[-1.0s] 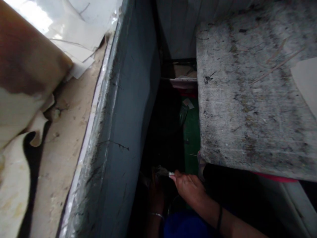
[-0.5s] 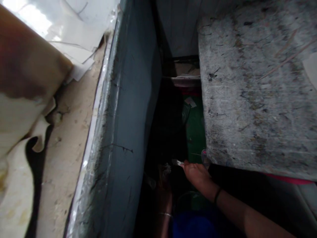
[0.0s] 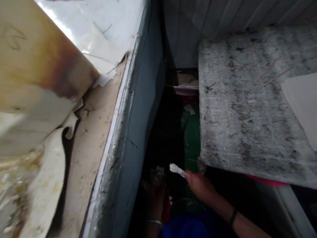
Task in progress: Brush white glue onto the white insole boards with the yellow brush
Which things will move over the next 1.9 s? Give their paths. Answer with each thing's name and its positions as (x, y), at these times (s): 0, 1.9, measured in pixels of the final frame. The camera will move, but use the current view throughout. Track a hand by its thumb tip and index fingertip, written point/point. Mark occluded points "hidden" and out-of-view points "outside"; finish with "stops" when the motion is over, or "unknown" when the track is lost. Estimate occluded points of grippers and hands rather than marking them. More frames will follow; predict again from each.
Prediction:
small glue-caked brush with yellow handle: (183, 174) (182, 192)
flat red wooden scraper brush: (159, 187) (162, 198)
left hand: (164, 181)/(165, 180) (167, 200)/(165, 198)
right hand: (186, 173)/(186, 179) (184, 193)/(184, 187)

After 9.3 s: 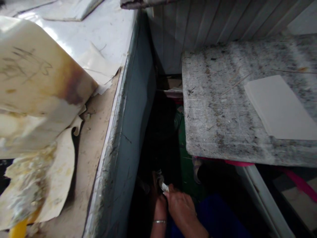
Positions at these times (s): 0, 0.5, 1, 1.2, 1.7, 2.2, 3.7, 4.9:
small glue-caked brush with yellow handle: (167, 190) (179, 183) (177, 175) (183, 181) (193, 206) (198, 234) outside outside
flat red wooden scraper brush: (157, 188) (157, 187) (158, 192) (158, 194) (169, 225) outside outside outside
right hand: (170, 191)/(170, 186) (179, 183)/(179, 184) (178, 178)/(179, 176) (183, 184)/(183, 186) (191, 211)/(190, 206) outside/(186, 234) outside outside/(231, 232)

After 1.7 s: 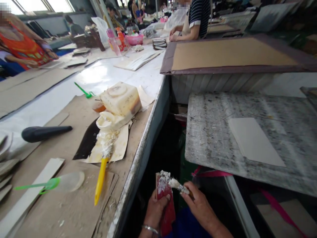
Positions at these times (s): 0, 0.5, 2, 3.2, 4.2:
small glue-caked brush with yellow handle: (184, 190) (184, 201) (178, 226) (205, 207) outside
flat red wooden scraper brush: (165, 200) (173, 214) (178, 208) (203, 190) (187, 219)
left hand: (169, 194)/(166, 189) (169, 200)/(168, 194) (153, 230)/(156, 236) outside outside
right hand: (182, 192)/(182, 191) (177, 210)/(177, 203) (183, 210)/(177, 201) (210, 194)/(199, 186) (195, 224)/(187, 218)

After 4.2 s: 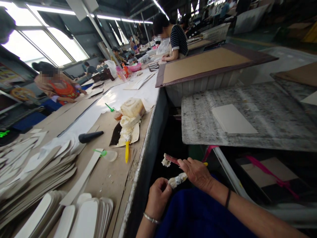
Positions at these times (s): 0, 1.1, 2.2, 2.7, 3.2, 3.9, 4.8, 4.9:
small glue-caked brush with yellow handle: (183, 177) (188, 162) (180, 162) (172, 164) (177, 176) (177, 186) (179, 192) (181, 185)
flat red wooden scraper brush: (178, 163) (187, 181) (170, 171) (166, 171) (167, 176) (169, 183) (171, 189) (169, 190)
left hand: (169, 185)/(169, 188) (171, 173)/(173, 174) (171, 163)/(173, 167) (171, 168)/(168, 165) (169, 183)/(164, 172) (172, 189)/(165, 179) (172, 198)/(164, 187) (171, 200)/(164, 187)
right hand: (183, 164)/(178, 162) (182, 163)/(182, 165) (176, 161)/(178, 161) (171, 164)/(173, 167) (175, 176)/(176, 184) (174, 186)/(174, 192) (183, 196)/(181, 196) (184, 192)/(182, 192)

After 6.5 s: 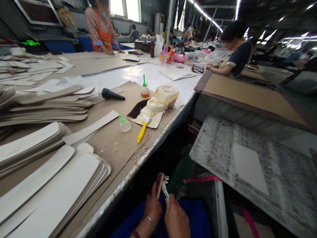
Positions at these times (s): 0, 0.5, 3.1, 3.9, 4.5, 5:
small glue-caked brush with yellow handle: (167, 196) (179, 193) (169, 193) (165, 199) (170, 196) (166, 194)
flat red wooden scraper brush: (158, 190) (159, 191) (149, 198) (147, 203) (152, 202) (146, 202)
left hand: (157, 200)/(154, 184) (161, 204)/(164, 188) (154, 205)/(156, 198) (152, 207)/(151, 204) (148, 212)/(154, 201) (149, 210)/(150, 200)
right hand: (171, 200)/(167, 201) (180, 192)/(181, 196) (168, 191)/(169, 191) (161, 196)/(164, 196) (171, 194)/(170, 196) (166, 193)/(165, 193)

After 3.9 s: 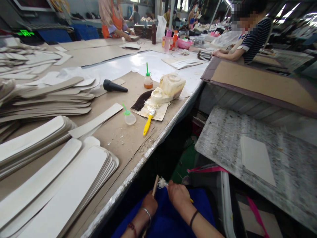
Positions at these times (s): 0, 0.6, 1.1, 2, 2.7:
small glue-caked brush with yellow handle: (172, 188) (177, 186) (173, 184) (174, 182) (167, 190)
left hand: (159, 195)/(158, 193) (156, 200)/(161, 190) (157, 198)/(157, 189) (153, 198)/(155, 189) (153, 200)/(155, 189)
right hand: (168, 186)/(170, 185) (178, 184)/(177, 186) (173, 183)/(172, 183) (176, 183)/(174, 183) (168, 189)/(168, 190)

